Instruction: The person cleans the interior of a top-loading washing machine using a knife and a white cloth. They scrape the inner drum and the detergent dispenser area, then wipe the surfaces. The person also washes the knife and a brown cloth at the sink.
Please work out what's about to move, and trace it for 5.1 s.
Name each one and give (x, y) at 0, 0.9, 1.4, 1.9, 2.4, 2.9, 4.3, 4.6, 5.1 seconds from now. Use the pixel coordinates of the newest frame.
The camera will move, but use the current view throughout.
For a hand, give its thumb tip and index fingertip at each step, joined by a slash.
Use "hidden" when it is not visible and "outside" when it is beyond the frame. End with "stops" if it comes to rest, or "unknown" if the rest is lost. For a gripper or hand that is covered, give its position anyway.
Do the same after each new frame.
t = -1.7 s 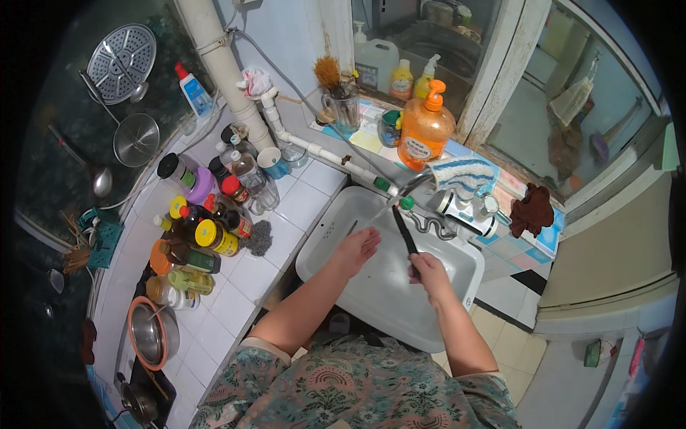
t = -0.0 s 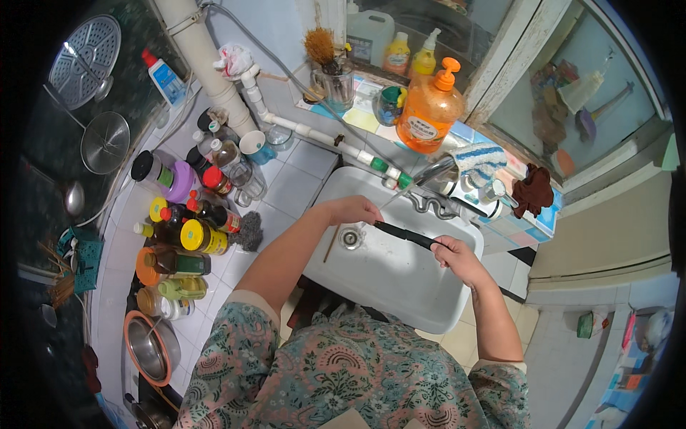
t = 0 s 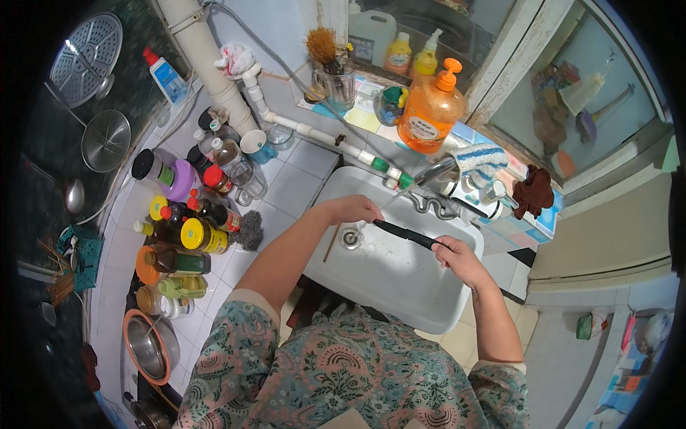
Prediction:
black knife: (407, 234) (386, 214) (369, 208) (389, 230) (393, 236) (404, 245) outside hidden hidden
left hand: (374, 223)/(380, 223) (332, 209)/(337, 205) (335, 231)/(341, 231) (394, 231)/(400, 238) (367, 252)/(378, 250) (373, 246)/(369, 257) (562, 405)/(560, 404) (568, 420)/(568, 418) (574, 422)/(572, 423)
right hand: (433, 247)/(431, 251) (413, 226)/(410, 215) (390, 203)/(388, 203) (465, 222)/(472, 211) (494, 212)/(496, 212) (513, 324)/(502, 316) outside outside unknown

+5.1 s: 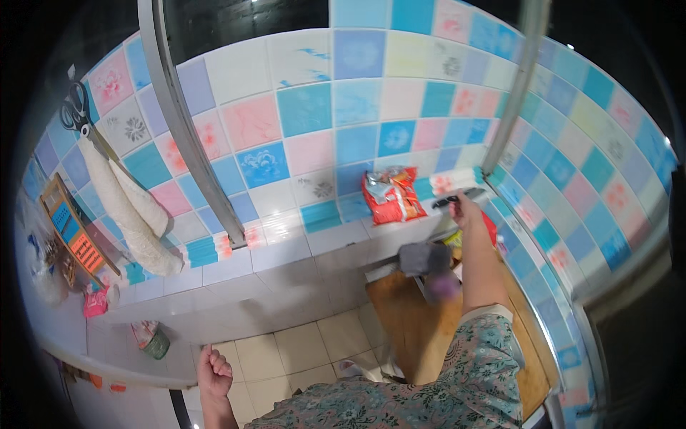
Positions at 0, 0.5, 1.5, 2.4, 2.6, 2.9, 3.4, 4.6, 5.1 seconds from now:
right hand: (459, 187)/(455, 196) (462, 170)/(450, 175) unknown

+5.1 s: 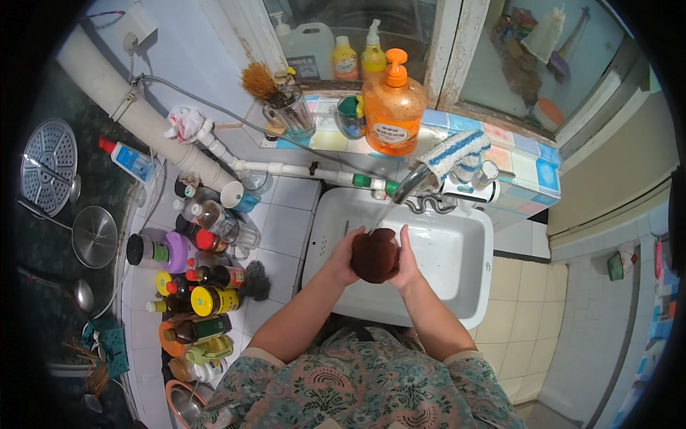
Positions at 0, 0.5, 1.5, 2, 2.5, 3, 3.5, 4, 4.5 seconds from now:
brown cloth: (375, 255) (356, 248) (375, 236) (360, 233) (381, 228) (372, 237) (371, 250) (364, 257) (368, 257)
left hand: (361, 228)/(377, 231) (358, 211)/(375, 221) (359, 223)/(376, 226) (369, 206)/(388, 209) (365, 216)/(369, 216) (369, 217)/(379, 220) (352, 226)/(352, 225) (358, 241)/(355, 221) (366, 246)/(363, 227)
right hand: (404, 226)/(377, 231) (352, 251)/(352, 236) (395, 218)/(389, 213) (351, 243)/(349, 232) (393, 203)/(384, 204) (375, 234)/(377, 224) (484, 193)/(494, 176) (493, 187)/(498, 191) (488, 189)/(488, 195)

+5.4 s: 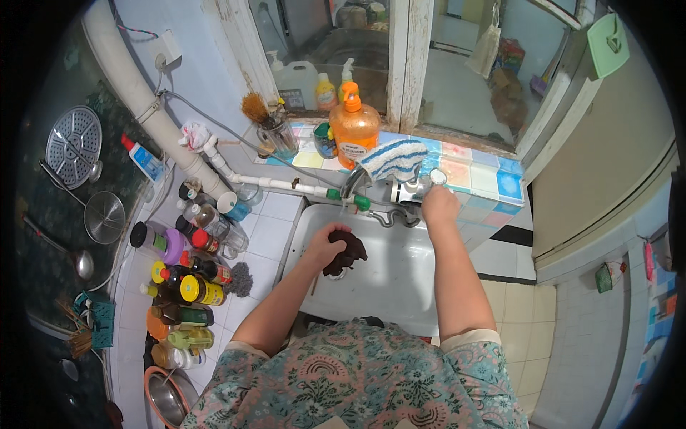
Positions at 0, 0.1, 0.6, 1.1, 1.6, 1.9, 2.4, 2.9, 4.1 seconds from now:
brown cloth: (345, 252) (346, 252) (342, 253) (369, 226) (374, 241) (362, 241) (379, 244) (374, 233) (358, 262)
left hand: (342, 247)/(349, 232) (341, 247)/(349, 233) (339, 247)/(346, 233) (360, 226)/(365, 202) (380, 250)/(387, 232) (366, 244)/(378, 245) (386, 243)/(391, 255) (385, 250)/(371, 226) (359, 265)/(366, 268)
right hand: (432, 194)/(433, 197) (433, 195)/(434, 198) (440, 197)/(450, 197) (365, 243)/(373, 218) (381, 230)/(385, 212) (382, 239)/(369, 217) (376, 221)/(378, 219) (364, 223)/(370, 217) (377, 258)/(356, 235)

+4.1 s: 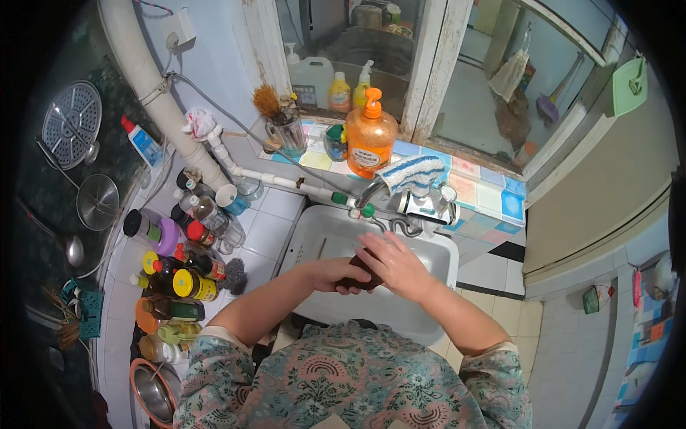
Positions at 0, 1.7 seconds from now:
brown cloth: (363, 272) (486, 337)
left hand: (365, 276)/(371, 278) (465, 327)/(470, 316)
right hand: (383, 270)/(365, 246) (507, 342)/(511, 330)

